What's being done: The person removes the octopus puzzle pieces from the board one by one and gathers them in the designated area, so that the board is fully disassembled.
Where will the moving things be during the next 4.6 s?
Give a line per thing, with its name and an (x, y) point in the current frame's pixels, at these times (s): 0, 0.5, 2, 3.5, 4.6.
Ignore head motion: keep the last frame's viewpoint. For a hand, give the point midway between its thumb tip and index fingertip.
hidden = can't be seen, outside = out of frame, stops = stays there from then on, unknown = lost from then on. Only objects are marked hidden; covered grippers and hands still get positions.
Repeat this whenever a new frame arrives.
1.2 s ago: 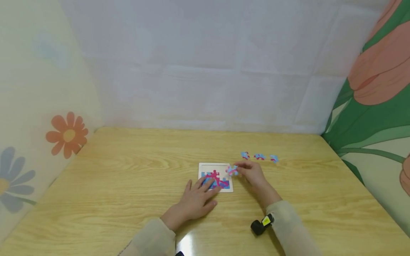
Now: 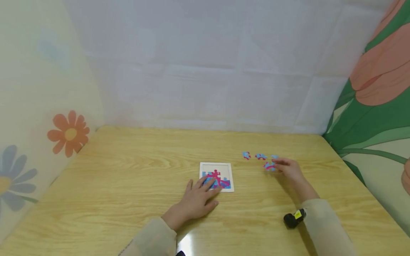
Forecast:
blue puzzle piece with pink stripe: (270, 166) (277, 166) (278, 167) (278, 168) hidden
right hand: (259, 162) (265, 163) (267, 163) (267, 162) (246, 158)

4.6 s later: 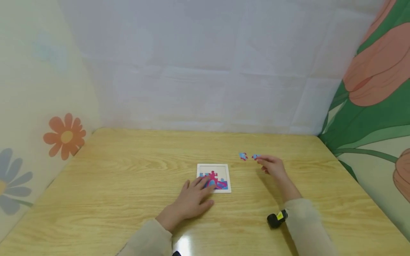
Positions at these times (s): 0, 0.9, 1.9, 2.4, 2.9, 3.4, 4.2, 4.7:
right hand: (243, 159) (215, 166) (207, 174) stops

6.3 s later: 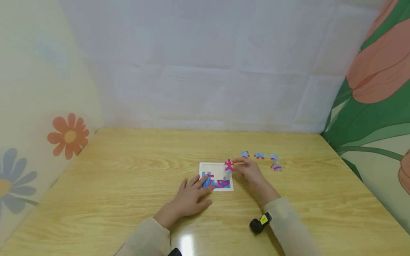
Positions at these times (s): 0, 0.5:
pink octopus center puzzle piece: (229, 166) (244, 163)
right hand: (220, 164) (234, 161)

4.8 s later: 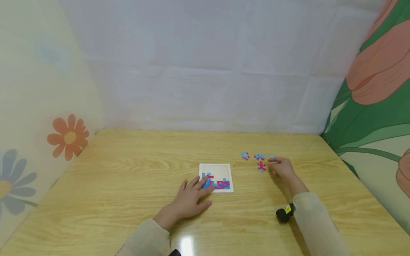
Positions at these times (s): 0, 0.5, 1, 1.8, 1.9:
right hand: (255, 162) (253, 162) (241, 162) (216, 166) unknown

